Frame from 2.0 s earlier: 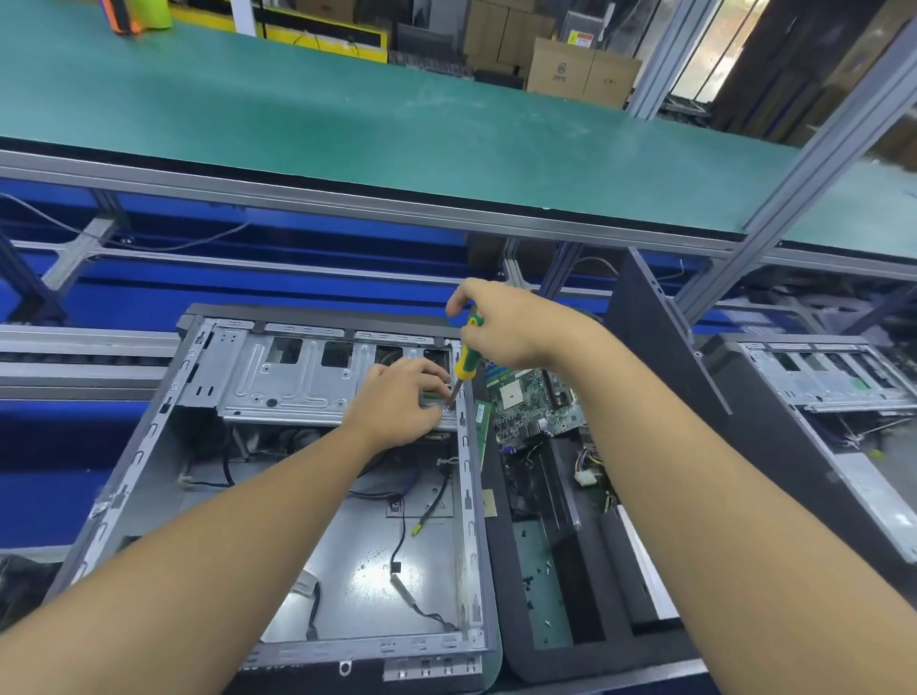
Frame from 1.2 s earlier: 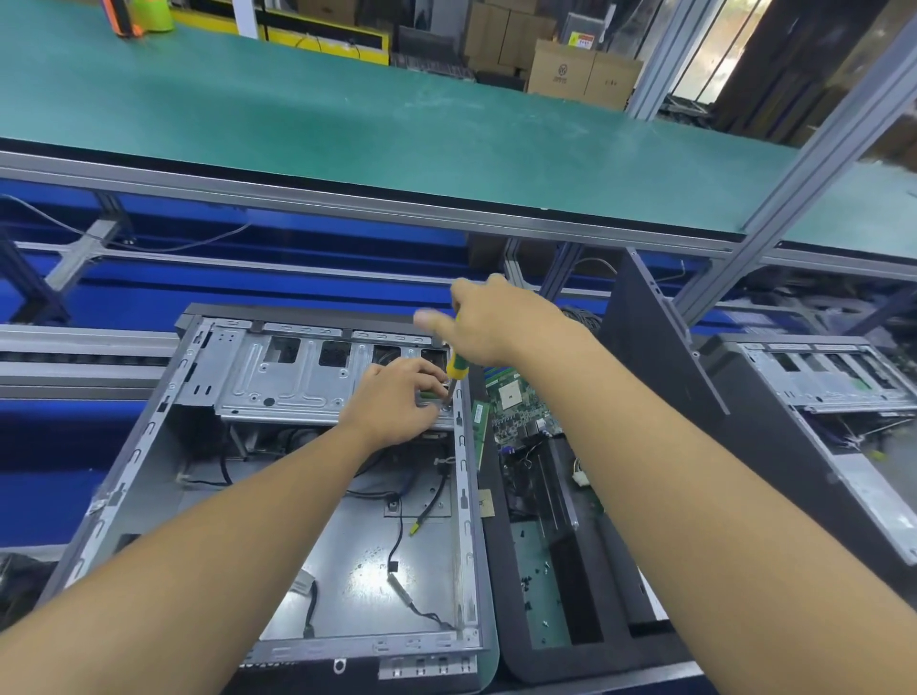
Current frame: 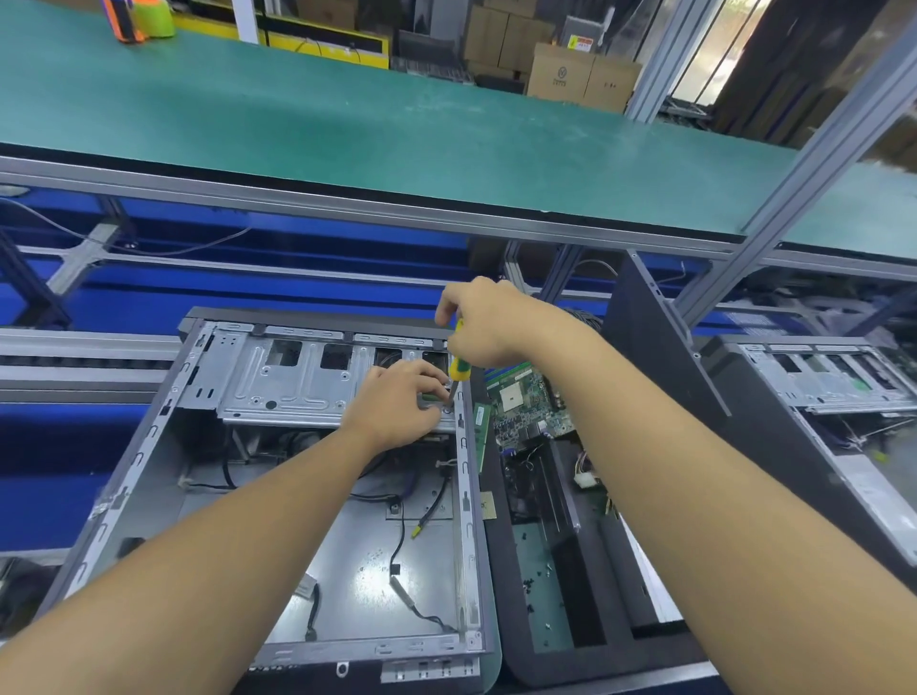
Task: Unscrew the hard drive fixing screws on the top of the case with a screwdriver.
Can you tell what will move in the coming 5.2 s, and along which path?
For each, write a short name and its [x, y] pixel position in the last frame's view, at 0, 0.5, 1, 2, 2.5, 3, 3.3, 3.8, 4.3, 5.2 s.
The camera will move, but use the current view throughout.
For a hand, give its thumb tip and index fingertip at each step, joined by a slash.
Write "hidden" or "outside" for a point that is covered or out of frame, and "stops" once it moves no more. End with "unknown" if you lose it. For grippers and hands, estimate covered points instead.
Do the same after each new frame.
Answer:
green and yellow screwdriver: [458, 365] [461, 370] [463, 371] [466, 368] [462, 370] [459, 374] [463, 373] [462, 369] [515, 266] [532, 334]
left hand: [437, 408]/[449, 408] [437, 407]/[449, 407] [437, 407]/[450, 406] [443, 409]/[449, 408] [444, 409]/[449, 408] [445, 410]/[446, 409] [449, 408]/[451, 411] [452, 409]/[443, 413] [457, 394]/[456, 397] [438, 377]/[450, 372]
right hand: [458, 335]/[442, 323] [451, 332]/[453, 316] [442, 320]/[463, 302] [464, 308]/[471, 299] [465, 323]/[443, 311] [454, 330]/[429, 322] [457, 306]/[468, 289] [456, 315]/[467, 302] [516, 267]/[518, 251] [529, 286]/[554, 283]

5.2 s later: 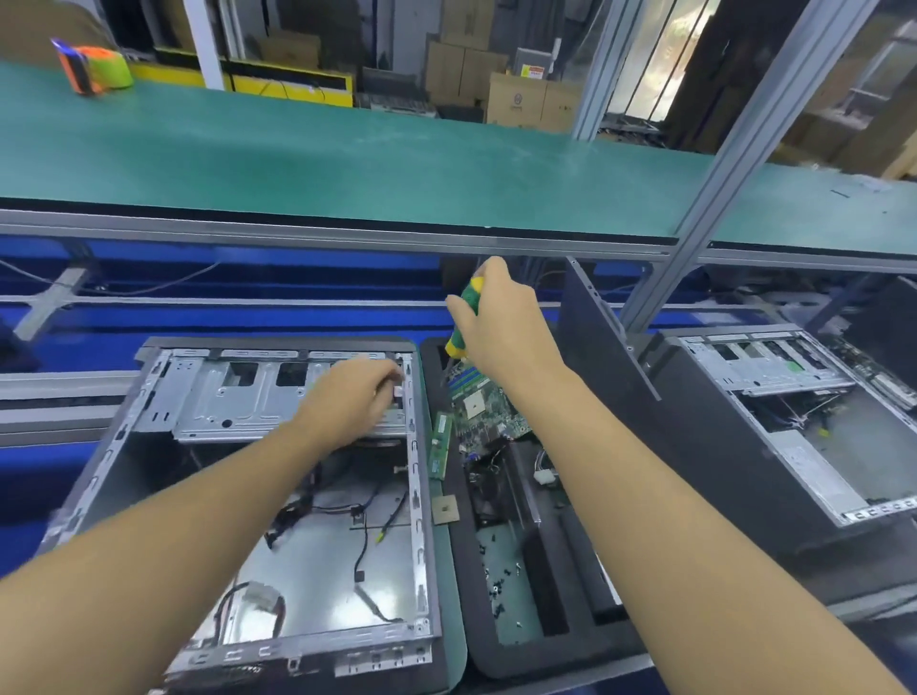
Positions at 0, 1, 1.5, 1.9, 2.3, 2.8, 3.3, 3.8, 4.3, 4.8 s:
green and yellow screwdriver: [458, 335] [329, 362] [327, 368] [320, 374] [311, 375] [319, 357] [311, 372] [313, 372] [320, 372] [321, 375]
left hand: [388, 385]/[400, 380] [323, 418]/[329, 412] stops
right hand: [451, 293]/[475, 288] [322, 327]/[334, 322] [301, 326]/[350, 319] [304, 334]/[330, 323] [324, 354]/[307, 354] [317, 328]/[310, 324] [300, 339]/[284, 326] [313, 344]/[294, 333] [303, 331]/[304, 320] [281, 309]/[315, 287]

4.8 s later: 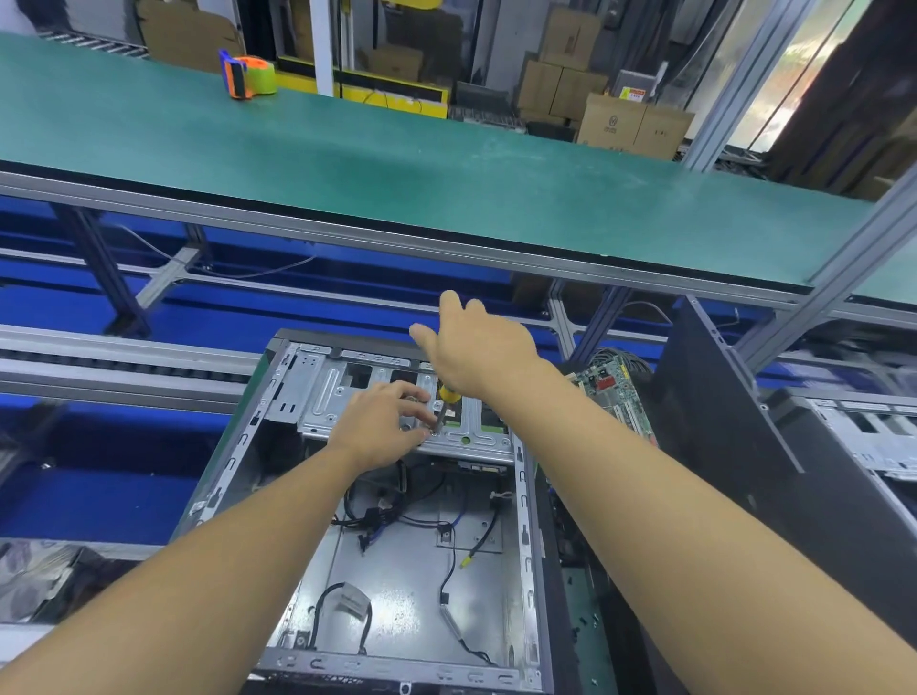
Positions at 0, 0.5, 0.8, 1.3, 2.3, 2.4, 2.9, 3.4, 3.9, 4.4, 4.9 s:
green and yellow screwdriver: [449, 394] [443, 390] [448, 393] [444, 394] [437, 374] [435, 376] [437, 384] [450, 386] [447, 379] [467, 370] [603, 416]
left hand: [429, 430]/[438, 429] [429, 430]/[436, 429] [429, 429]/[437, 428] [431, 428]/[436, 427] [434, 468]/[405, 489] [444, 454]/[425, 501] [454, 448]/[427, 452] [454, 448]/[418, 450] [424, 425]/[408, 429] [454, 421]/[446, 422] [600, 543]/[605, 541]
right hand: [423, 325]/[451, 305] [434, 326]/[450, 327] [423, 349]/[437, 340] [416, 344]/[439, 336] [422, 345]/[449, 342] [416, 341]/[444, 340] [410, 326]/[437, 326] [439, 329]/[452, 336] [450, 338]/[447, 333] [466, 326]/[464, 326] [612, 367]/[611, 362]

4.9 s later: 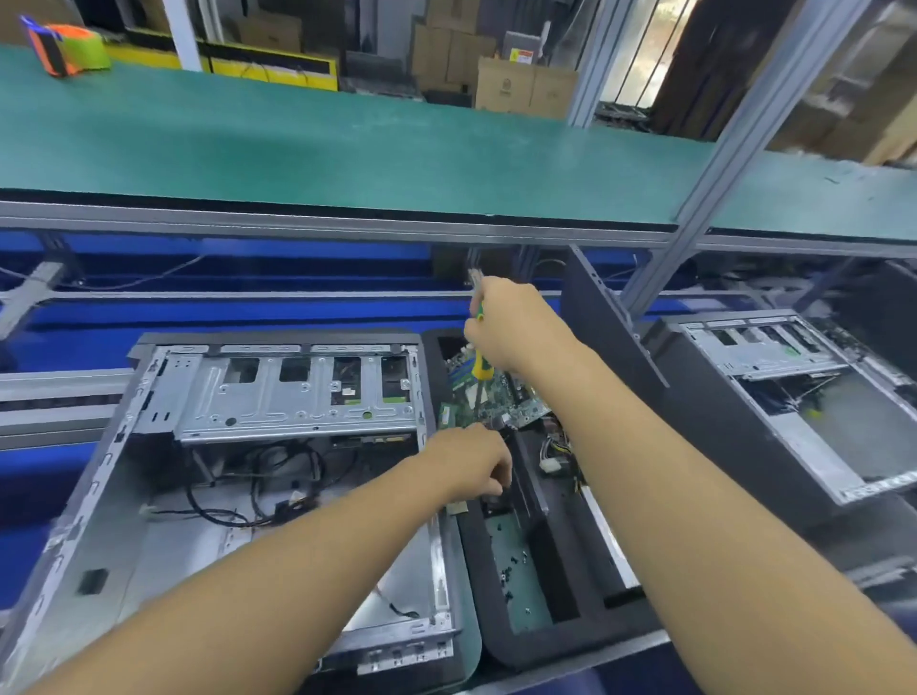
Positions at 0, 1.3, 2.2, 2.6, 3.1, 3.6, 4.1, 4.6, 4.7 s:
green and yellow screwdriver: [481, 365] [417, 327] [411, 335] [410, 338] [413, 344] [409, 340] stops
left hand: [501, 484]/[506, 481] [353, 406]/[350, 464] [357, 416]/[346, 427] stops
right hand: [481, 317]/[483, 313] [409, 282]/[421, 287] [382, 292]/[415, 289] [398, 309]/[392, 317] [390, 298]/[396, 291] [394, 293]/[406, 285] [380, 280]/[407, 285] [394, 290]/[407, 290] [404, 306]/[403, 295]

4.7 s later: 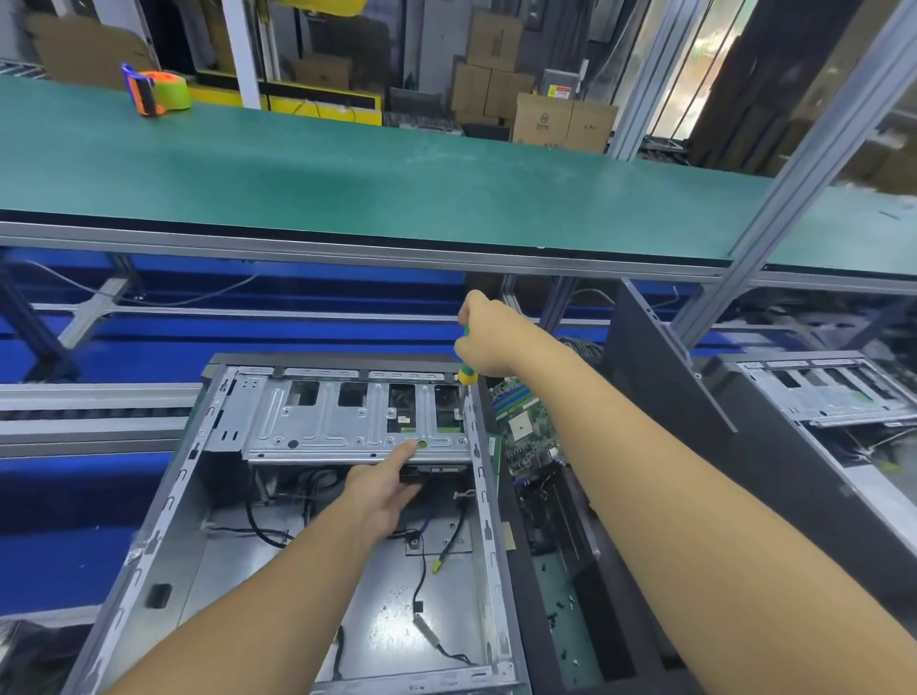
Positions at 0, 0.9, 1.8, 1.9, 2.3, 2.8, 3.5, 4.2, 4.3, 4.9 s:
green and yellow screwdriver: [467, 374] [464, 374] [464, 372] [465, 372] [473, 370] [471, 369] [476, 354] [584, 401] [596, 414] [482, 352]
left hand: [418, 443]/[405, 457] [419, 447]/[423, 448] [420, 447]/[420, 447] [420, 447]/[421, 447] [419, 447]/[422, 446] [419, 447]/[414, 470] [448, 408]/[444, 385] [593, 532]/[597, 531] [605, 539]/[609, 543] [411, 400]/[416, 401]
right hand: [471, 339]/[469, 329] [460, 330]/[458, 325] [436, 314]/[470, 313] [463, 323]/[469, 327] [473, 323]/[478, 329] [462, 327]/[477, 333] [474, 316]/[469, 310] [586, 360]/[583, 350] [597, 373]/[596, 363] [488, 320]/[514, 327]

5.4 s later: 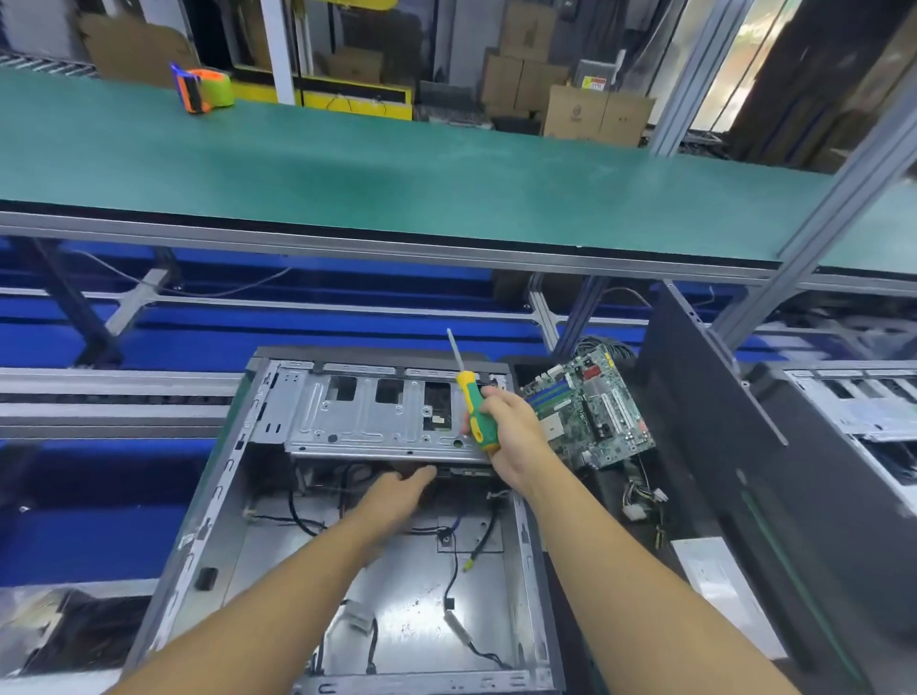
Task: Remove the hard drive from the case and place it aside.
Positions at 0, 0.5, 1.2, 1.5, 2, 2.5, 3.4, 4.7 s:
green and yellow screwdriver: [473, 401] [496, 403] [567, 421] [706, 481] [776, 572] [759, 567] outside outside
hard drive with green circuit board: [443, 423] [462, 508] [515, 431] [667, 485] [734, 587] [737, 589] outside outside
left hand: [431, 472]/[423, 487] [444, 523]/[451, 505] [480, 474]/[493, 451] [671, 521]/[657, 512] [708, 595]/[689, 602] [714, 587]/[681, 601] outside outside
right hand: [482, 410]/[475, 398] [500, 419]/[489, 398] [538, 415]/[538, 413] [673, 484]/[681, 478] [757, 586]/[774, 583] [762, 584]/[762, 577] outside outside

